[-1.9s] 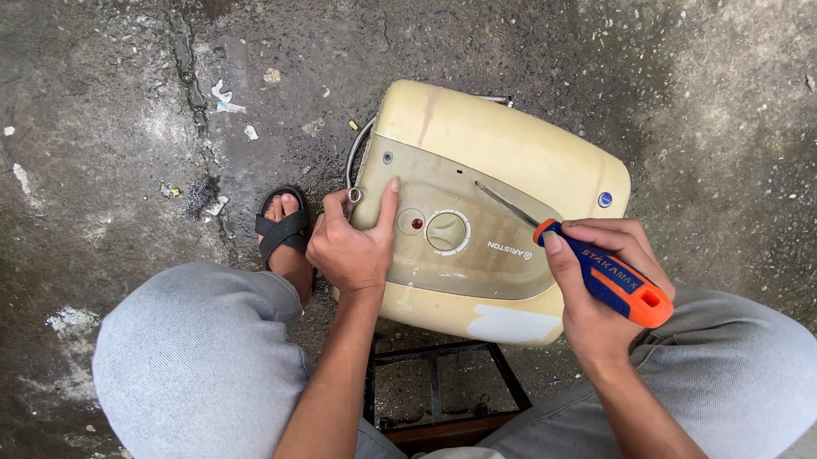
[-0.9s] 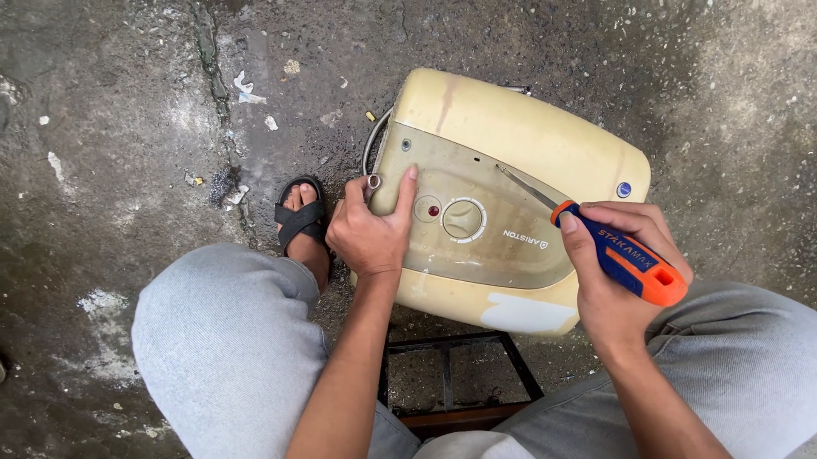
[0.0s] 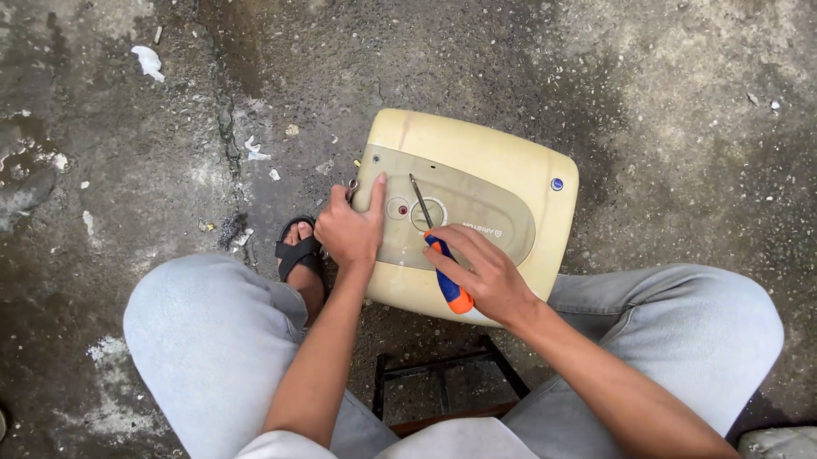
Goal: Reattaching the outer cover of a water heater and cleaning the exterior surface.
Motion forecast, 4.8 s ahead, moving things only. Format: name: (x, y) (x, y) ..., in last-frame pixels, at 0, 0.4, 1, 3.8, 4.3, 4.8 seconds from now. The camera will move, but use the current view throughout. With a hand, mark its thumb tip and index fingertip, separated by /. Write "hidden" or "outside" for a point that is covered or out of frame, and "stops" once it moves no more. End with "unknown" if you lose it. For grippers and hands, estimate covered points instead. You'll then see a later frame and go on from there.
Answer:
blue and orange screwdriver: (437, 247) (424, 239) (413, 226) (413, 207) (415, 209) (408, 206)
left hand: (385, 178)/(352, 194) (382, 179)/(357, 193) (414, 206)/(355, 190) (417, 187)/(362, 174) (420, 189)/(364, 175) (414, 187)/(353, 176)
right hand: (446, 252)/(427, 250) (422, 249)/(408, 250) (423, 239)/(401, 238) unknown

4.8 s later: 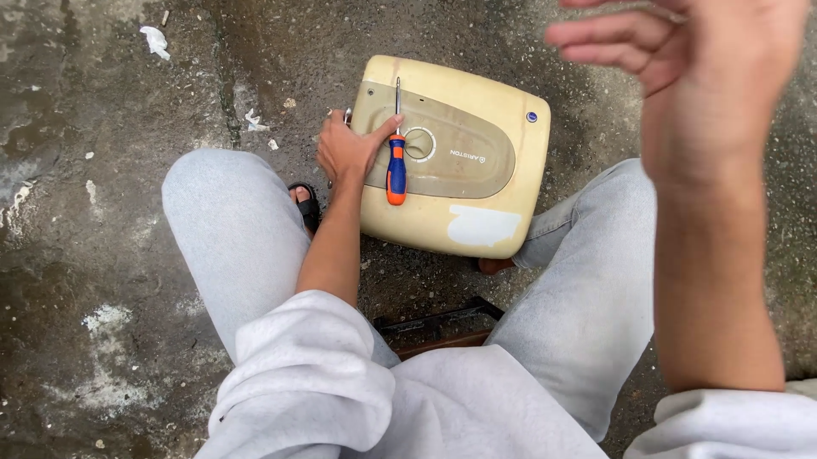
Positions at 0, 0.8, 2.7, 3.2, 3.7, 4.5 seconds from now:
blue and orange screwdriver: (397, 145) (421, 152) (499, 217) (502, 220) (495, 234) (523, 253)
silver wrench: (347, 119) (394, 105) (493, 205) (495, 210) (488, 221) (513, 242)
green plastic bucket: outside outside outside outside outside (87, 330)
left hand: (402, 121)/(347, 122) (398, 108)/(398, 110) unknown

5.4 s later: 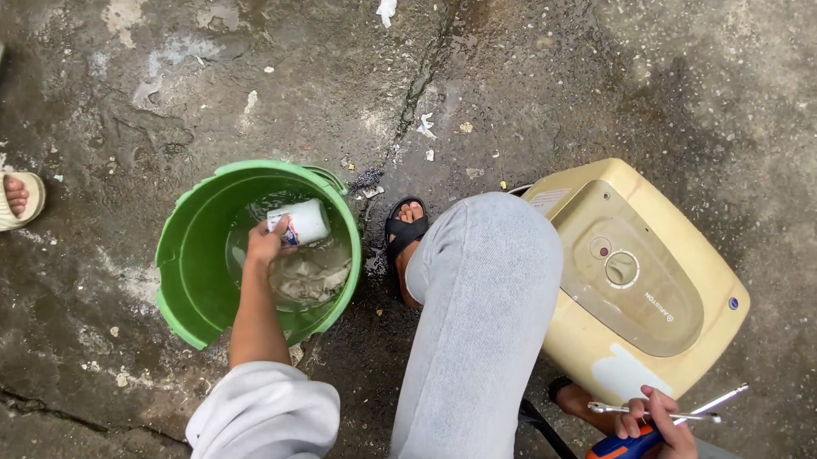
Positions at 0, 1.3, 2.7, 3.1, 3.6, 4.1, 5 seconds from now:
blue and orange screwdriver: (661, 430) outside outside outside outside outside outside
silver wrench: (654, 413) outside outside outside outside outside outside
white plastic cup: (299, 223) (300, 75) (557, 225) (564, 252) (572, 313) (640, 358) (497, 105)
left hand: (285, 218)/(267, 223) (318, 88)/(291, 86) (537, 235)/(538, 228) (547, 267)/(545, 257) (563, 326)/(561, 318) (660, 375)/(648, 354) (535, 107)/(501, 98)
right hand: (651, 395)/(641, 391) outside outside outside outside outside outside

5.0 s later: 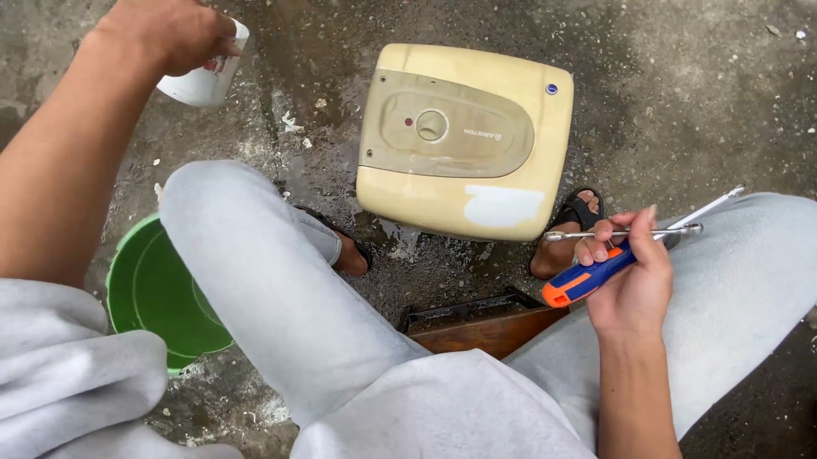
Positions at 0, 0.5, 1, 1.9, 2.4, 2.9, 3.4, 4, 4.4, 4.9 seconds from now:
blue and orange screwdriver: (633, 250) (565, 228) (502, 225) (508, 227) (545, 222) (544, 228) (556, 231) (579, 242) (592, 245) (621, 245)
silver wrench: (623, 233) (554, 211) (495, 216) (496, 218) (532, 214) (531, 219) (542, 224) (562, 232) (576, 235) (608, 231)
white plastic cup: (204, 66) (183, 287) (228, 276) (96, 251) (179, 102) (319, 88) (325, 91) (312, 140) (315, 171) (362, 187)
left hand: (233, 49)/(207, 60) (182, 270)/(176, 267) (228, 272)/(232, 269) (95, 250)/(90, 250) (179, 118)/(178, 111) (308, 99)/(300, 98) (324, 96)/(318, 92) (310, 158)/(308, 150) (319, 185)/(316, 177) (393, 192)/(385, 184)
right hand: (649, 208)/(619, 222) (572, 182)/(560, 199) (499, 193)/(489, 210) (500, 199)/(488, 216) (538, 198)/(524, 213) (540, 201)/(520, 216) (553, 207)/(533, 221) (580, 212)/(551, 225) (589, 216)/(563, 228) (625, 211)/(597, 222)

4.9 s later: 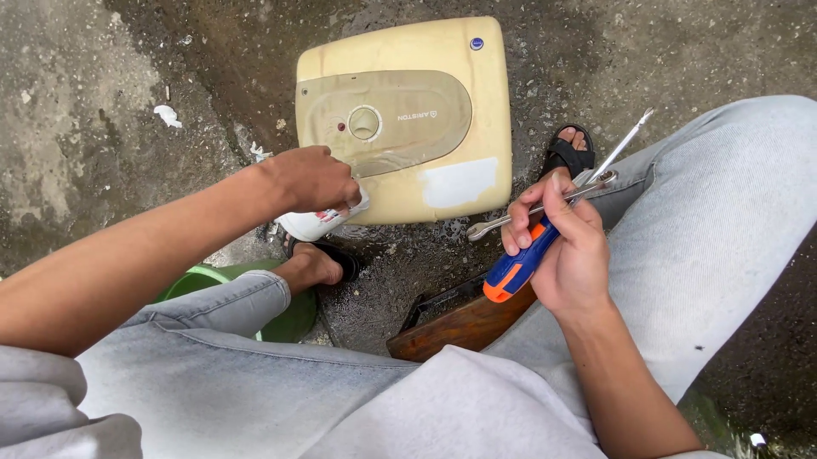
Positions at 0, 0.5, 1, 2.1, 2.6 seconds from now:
blue and orange screwdriver: (559, 217) (589, 212) (586, 209) (466, 212) (417, 208)
silver wrench: (543, 205) (574, 197) (568, 196) (453, 209) (409, 210)
white plastic cup: (322, 213) (396, 131) (314, 106) (197, 339) (255, 349)
left hand: (346, 212)/(337, 207) (419, 121)/(399, 118) (345, 88)/(336, 99) (188, 341)/(191, 341) (307, 304)/(275, 277)
right hand: (553, 179)/(530, 198) (583, 173)/(565, 193) (575, 178)/(560, 197) (444, 185)/(446, 203) (396, 186)/(403, 215)

